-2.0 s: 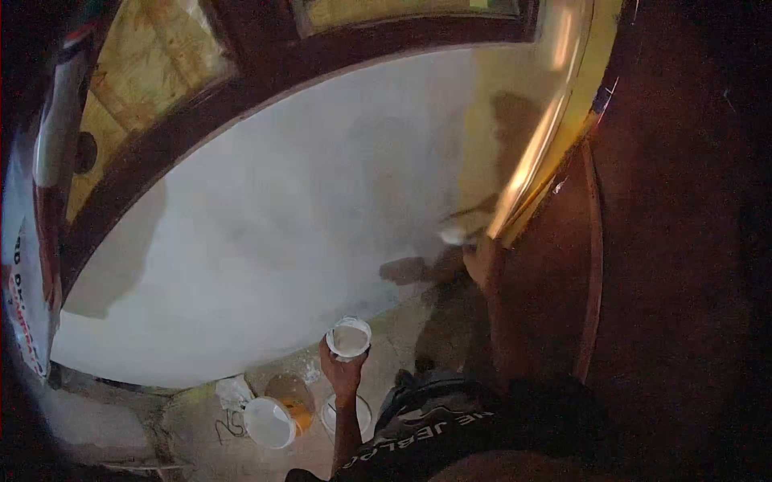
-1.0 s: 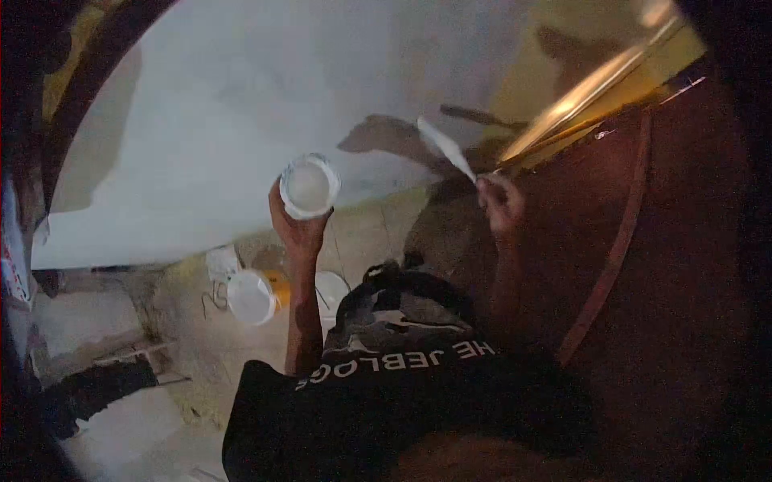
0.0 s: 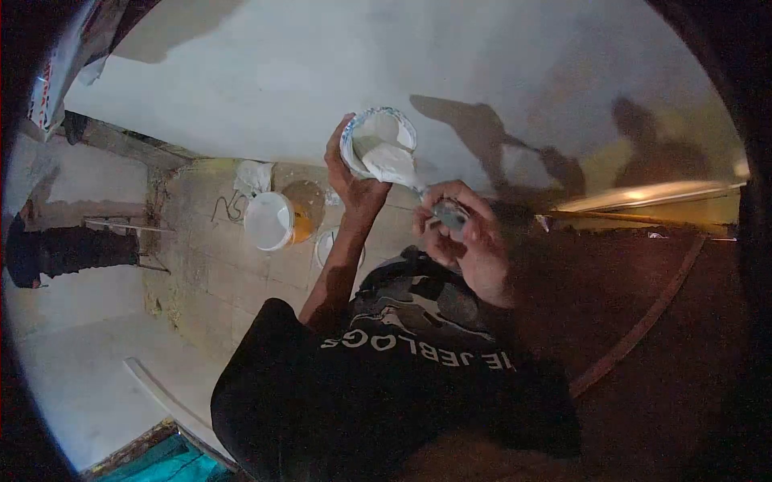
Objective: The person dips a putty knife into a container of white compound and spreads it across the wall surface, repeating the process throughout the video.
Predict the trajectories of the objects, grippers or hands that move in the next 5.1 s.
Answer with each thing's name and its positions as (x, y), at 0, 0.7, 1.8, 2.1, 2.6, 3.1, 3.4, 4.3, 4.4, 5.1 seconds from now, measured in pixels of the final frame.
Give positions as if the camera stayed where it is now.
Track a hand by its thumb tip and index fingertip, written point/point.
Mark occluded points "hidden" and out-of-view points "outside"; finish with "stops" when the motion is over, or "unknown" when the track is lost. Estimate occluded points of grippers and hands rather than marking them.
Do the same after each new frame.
small white paint container: (376, 142) (407, 154) (466, 168) (483, 147) (485, 148) (484, 149) stops
white-coated paintbrush: (403, 172) (419, 187) (491, 215) (543, 220) (695, 144) (681, 154) (679, 122) (608, 165) (645, 158) (636, 155)
left hand: (405, 155)/(345, 124) (429, 173)/(374, 137) (481, 186)/(466, 146) (496, 171)/(471, 124) (503, 174)/(478, 124) (499, 172)/(476, 126) (490, 177)/(469, 129) (500, 180)/(475, 129) stops
right hand: (451, 221)/(426, 203) (439, 210)/(416, 182) (498, 260)/(509, 238) (546, 270)/(553, 253) (682, 179)/(690, 176) (675, 186)/(676, 186) (672, 161)/(681, 155) (613, 179)/(618, 182) (639, 183)/(642, 184) (632, 173)/(635, 179)

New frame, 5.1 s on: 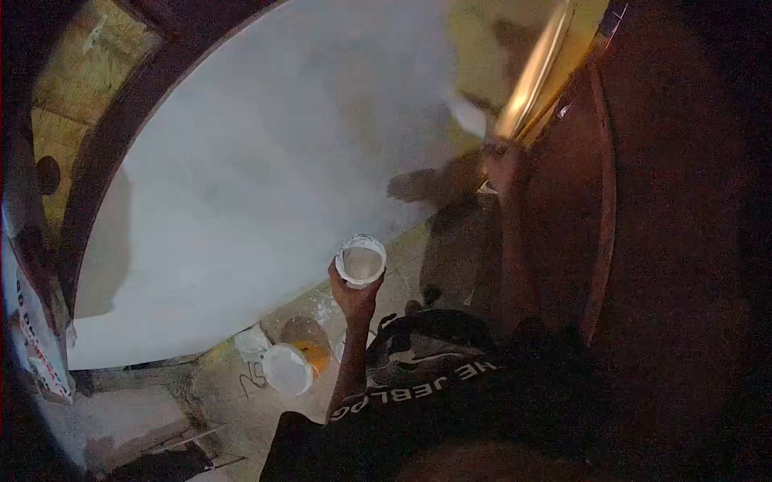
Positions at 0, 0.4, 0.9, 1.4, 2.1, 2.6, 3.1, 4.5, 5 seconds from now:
white-coated paintbrush: (474, 122) (448, 141) (496, 42) (474, 142) (466, 177) (457, 89) (445, 104) (412, 190) (408, 104)
right hand: (482, 140)/(490, 140) (460, 154)/(466, 149) (503, 76)/(510, 77) (480, 151)/(488, 147) (475, 172)/(480, 170) (471, 121)/(480, 117) (461, 134)/(467, 124) (423, 203)/(428, 195) (431, 108)/(428, 101)

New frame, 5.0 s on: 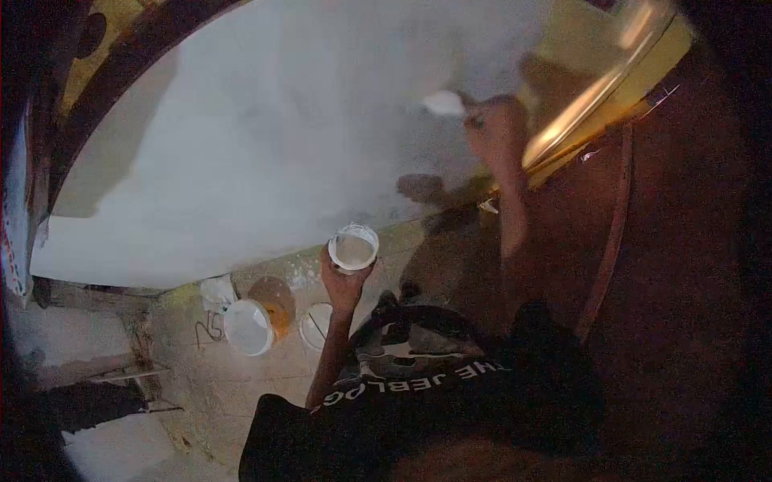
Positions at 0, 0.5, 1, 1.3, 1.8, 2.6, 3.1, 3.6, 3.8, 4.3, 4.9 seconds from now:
white-coated paintbrush: (450, 106) (468, 133) (442, 102) (504, 6) (430, 183) (443, 163) (437, 170) (423, 162) (434, 109) (439, 97) (446, 123)
right hand: (471, 118)/(470, 109) (489, 162)/(495, 157) (465, 105)/(466, 102) (523, 48)/(526, 42) (437, 199)/(444, 196) (456, 182)/(461, 176) (449, 184)/(454, 178) (437, 179)/(443, 176) (448, 153)/(452, 144) (455, 140)/(463, 129) (450, 166)/(459, 157)

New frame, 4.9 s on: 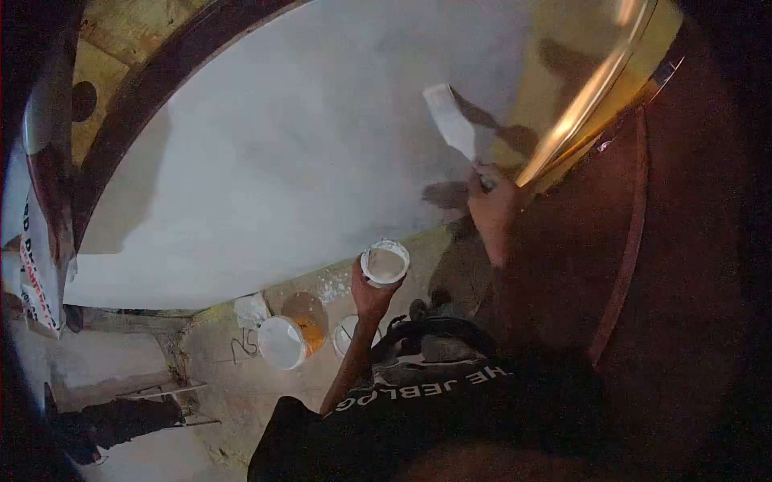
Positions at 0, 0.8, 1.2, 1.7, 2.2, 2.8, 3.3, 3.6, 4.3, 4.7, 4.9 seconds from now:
small white paint container: (385, 263) (383, 262) (383, 258) (382, 259) (383, 259) (378, 258) (378, 259) (377, 255) (380, 254) (379, 255) (373, 252)
white-coated paintbrush: (458, 133) (445, 179) (442, 195) (454, 184) (443, 194) (447, 202) (446, 191) (527, 98) (563, 85) (516, 132) (510, 185)
left hand: (402, 273)/(369, 251) (403, 269)/(371, 251) (404, 267)/(368, 247) (402, 272)/(367, 249) (402, 272)/(369, 250) (397, 265)/(368, 246) (397, 266)/(365, 251) (397, 261)/(364, 246) (399, 263)/(366, 242) (402, 263)/(366, 243) (393, 257)/(352, 236)
right hand: (466, 175)/(474, 165) (461, 201)/(466, 195) (452, 211)/(455, 206) (463, 203)/(469, 203) (453, 209)/(457, 205) (455, 219)/(460, 213) (461, 209)/(467, 206) (533, 141)/(538, 139) (572, 130)/(565, 127) (517, 157)/(519, 158) (513, 206)/(516, 202)

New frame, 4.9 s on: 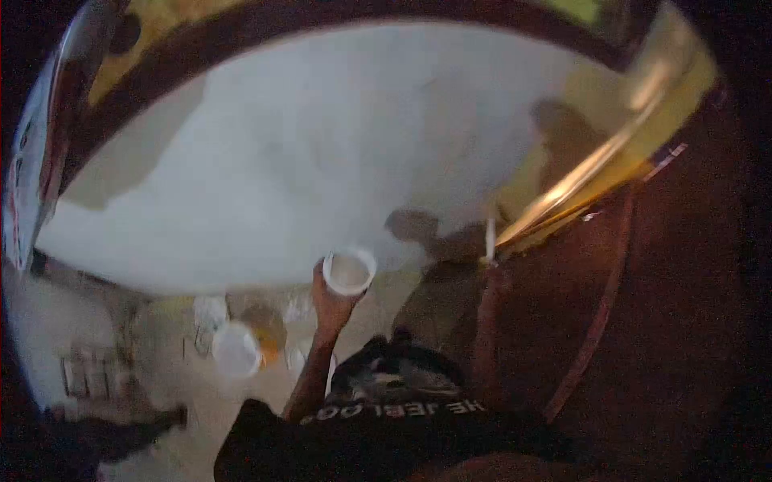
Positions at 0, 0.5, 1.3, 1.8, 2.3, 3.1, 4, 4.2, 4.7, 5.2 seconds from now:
small white paint container: (349, 271) (333, 239) (317, 269) (315, 289) (331, 272) (407, 289) (415, 259) (409, 262) (402, 265) (393, 267)
white-coated paintbrush: (491, 237) (570, 224) (341, 307) (342, 323) (346, 314) (420, 296) (603, 175) (590, 159) (591, 159) (583, 173)
left hand: (367, 280)/(332, 252) (360, 255)/(304, 221) (350, 268)/(277, 255) (351, 287)/(266, 282) (349, 276)/(284, 254) (419, 297)/(401, 265) (426, 279)/(399, 234) (420, 283)/(393, 240) (411, 286)/(389, 245) (406, 287)/(383, 246)
right hand: (490, 257)/(493, 254) (578, 294)/(585, 275) (387, 336)/(361, 315) (370, 328)/(362, 315) (364, 320)/(358, 306) (435, 317)/(439, 278) (595, 229)/(606, 222) (586, 210)/(599, 205) (590, 208)/(599, 206) (585, 206)/(588, 212)

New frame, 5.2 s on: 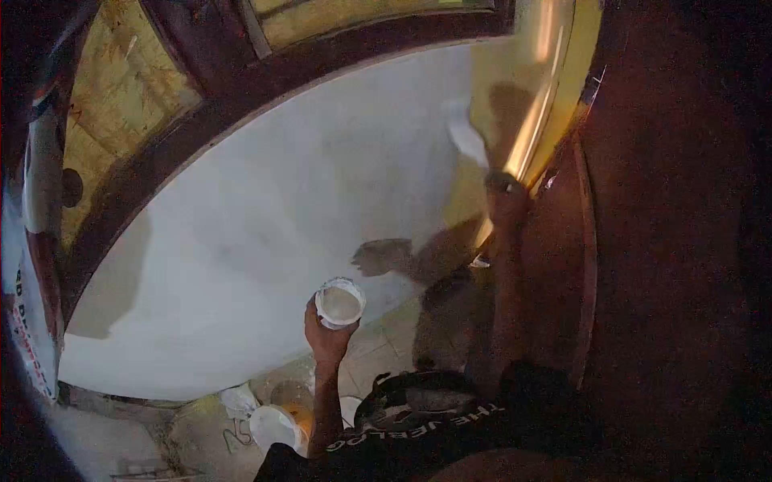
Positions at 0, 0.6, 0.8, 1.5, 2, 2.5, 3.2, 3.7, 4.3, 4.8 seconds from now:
white-coated paintbrush: (472, 145) (454, 129) (458, 188) (477, 105) (468, 110) (438, 154) (423, 195) (402, 213) (433, 171) (454, 133)
right hand: (487, 173)/(495, 176) (474, 161)/(483, 161) (478, 199)/(482, 199) (495, 132)/(501, 133) (490, 137)/(495, 132) (457, 179)/(464, 174) (445, 212)/(450, 210) (415, 228)/(420, 223) (442, 188)/(449, 187) (461, 165)/(469, 166)

